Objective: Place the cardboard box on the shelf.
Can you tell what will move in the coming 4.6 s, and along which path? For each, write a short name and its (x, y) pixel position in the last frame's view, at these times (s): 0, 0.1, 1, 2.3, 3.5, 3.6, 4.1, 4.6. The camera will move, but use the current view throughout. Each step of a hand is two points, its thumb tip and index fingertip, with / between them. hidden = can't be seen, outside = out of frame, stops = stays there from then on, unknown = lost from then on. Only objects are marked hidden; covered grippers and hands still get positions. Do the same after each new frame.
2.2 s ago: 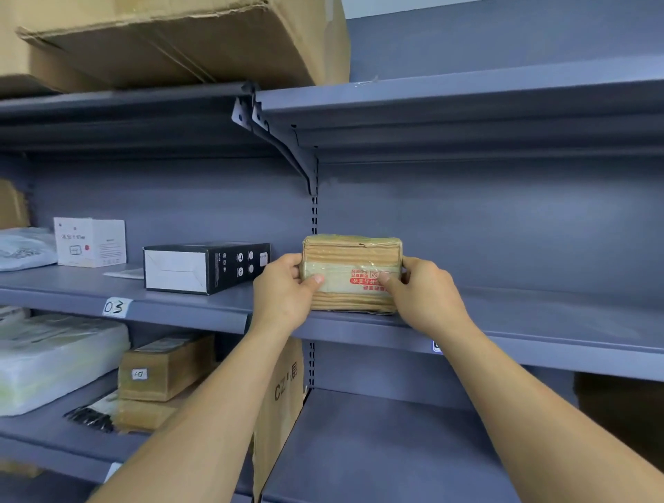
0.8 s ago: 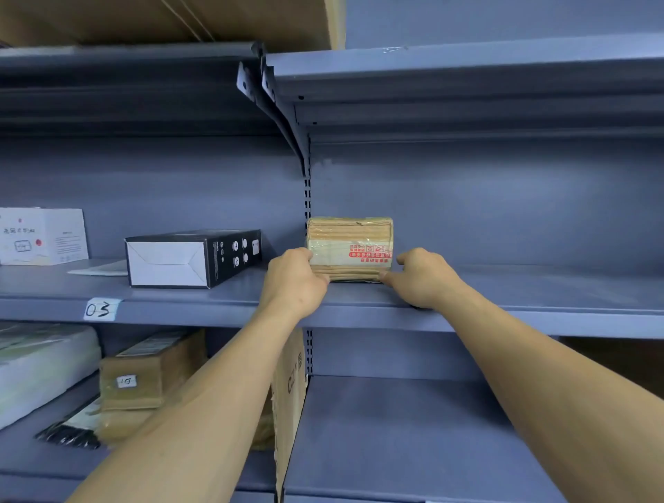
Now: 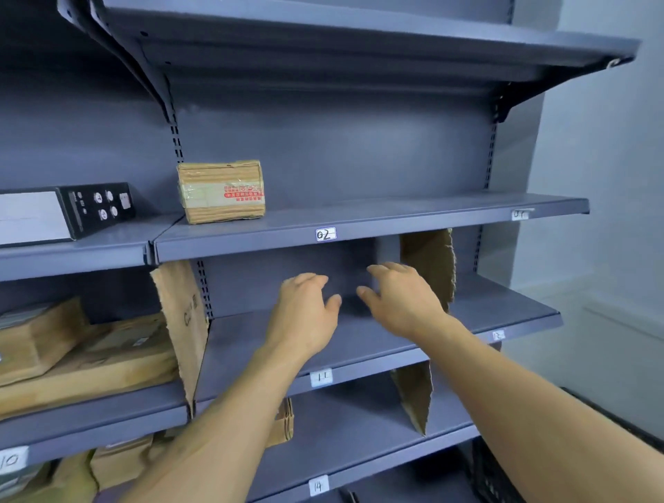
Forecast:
left hand: (335, 291)/(322, 271) (367, 313)/(351, 291) outside outside outside outside outside outside
right hand: (361, 285)/(373, 276) (392, 306)/(401, 293) outside outside outside outside outside outside

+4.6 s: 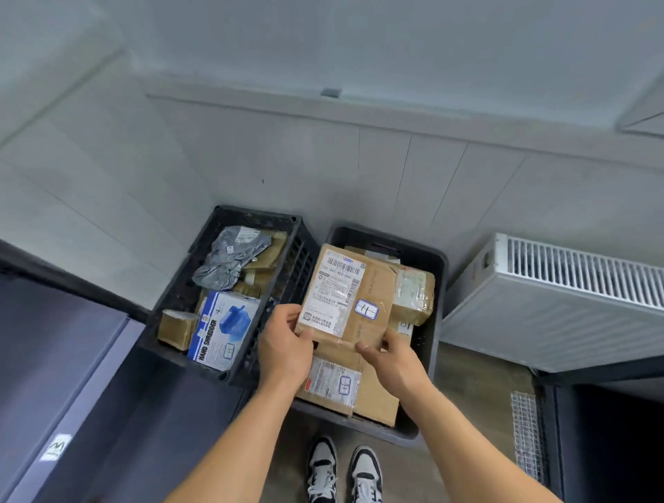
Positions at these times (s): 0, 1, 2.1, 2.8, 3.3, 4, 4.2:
square cardboard box with handling symbols: (348, 299) outside hidden hidden hidden hidden hidden
left hand: (308, 326)/(304, 309) outside unknown
right hand: (359, 342)/(363, 334) outside/(78, 461) unknown

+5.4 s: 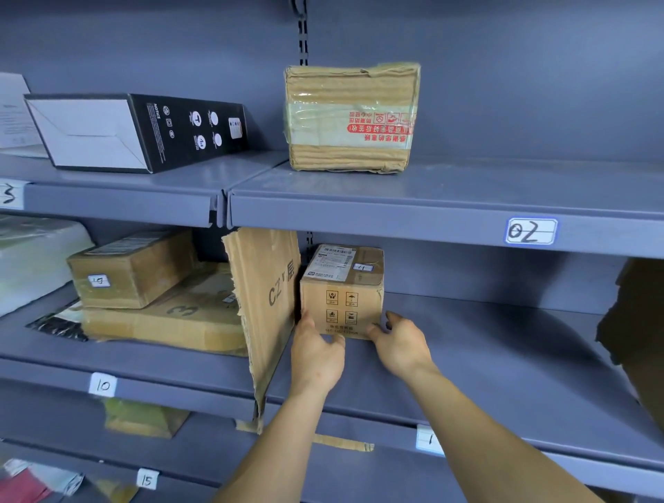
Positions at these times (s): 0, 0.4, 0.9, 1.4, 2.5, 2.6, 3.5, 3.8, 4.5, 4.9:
left hand: (337, 335)/(322, 308) (378, 376)/(358, 347) (432, 457)/(415, 417) outside unknown
right hand: (373, 323)/(374, 326) (399, 365)/(409, 343) (455, 454)/(459, 424) outside unknown

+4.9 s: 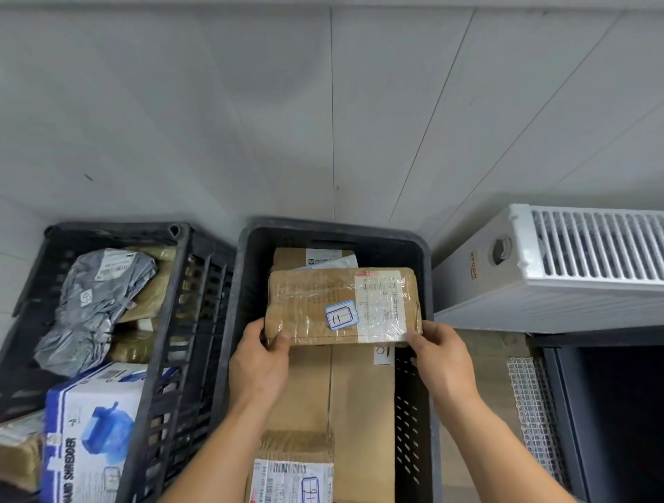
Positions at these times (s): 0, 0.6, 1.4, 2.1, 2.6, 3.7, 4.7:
long tape-wrapped cardboard box: (343, 306) (304, 276) hidden hidden hidden hidden hidden
left hand: (283, 327)/(271, 317) (93, 387)/(83, 345) unknown
right hand: (408, 331)/(411, 321) (489, 332)/(502, 303) unknown

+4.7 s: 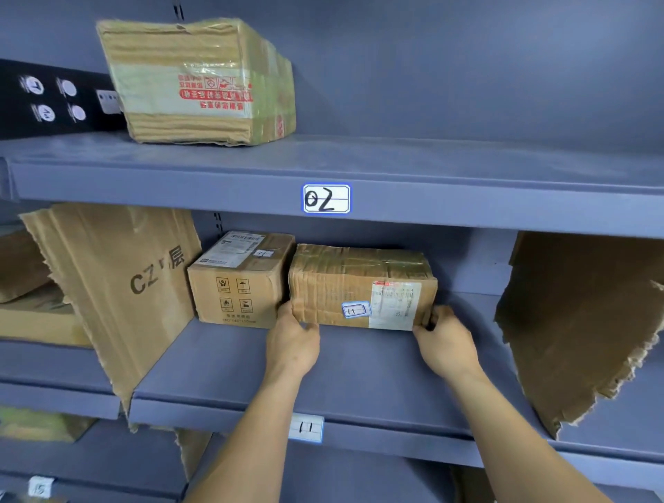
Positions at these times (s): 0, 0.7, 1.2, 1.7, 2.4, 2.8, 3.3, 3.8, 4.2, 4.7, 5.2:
long tape-wrapped cardboard box: (362, 288) (356, 275) (369, 272) stops
left hand: (310, 322)/(308, 307) (317, 304)/(315, 286) (335, 344)/(327, 324) (373, 464)/(377, 430) outside unknown
right hand: (418, 324)/(426, 324) (410, 321)/(412, 306) (397, 354)/(407, 350) (414, 473)/(434, 453) outside unknown

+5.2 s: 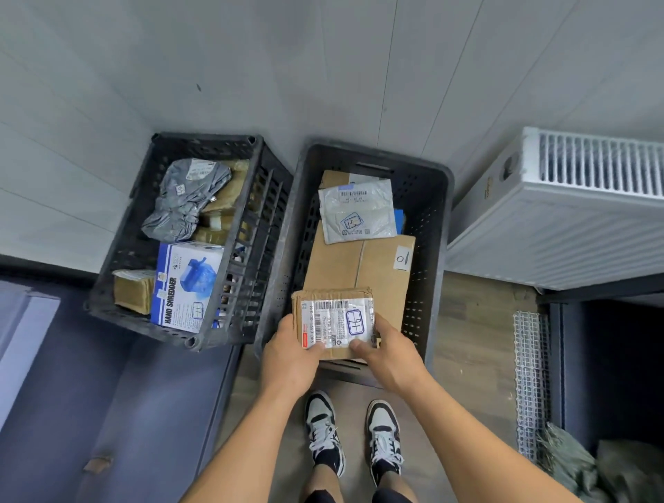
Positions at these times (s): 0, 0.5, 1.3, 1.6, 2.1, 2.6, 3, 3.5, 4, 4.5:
left hand: (319, 343)/(308, 320) (314, 377)/(285, 331) unknown
right hand: (355, 341)/(356, 317) (371, 358)/(361, 321) unknown

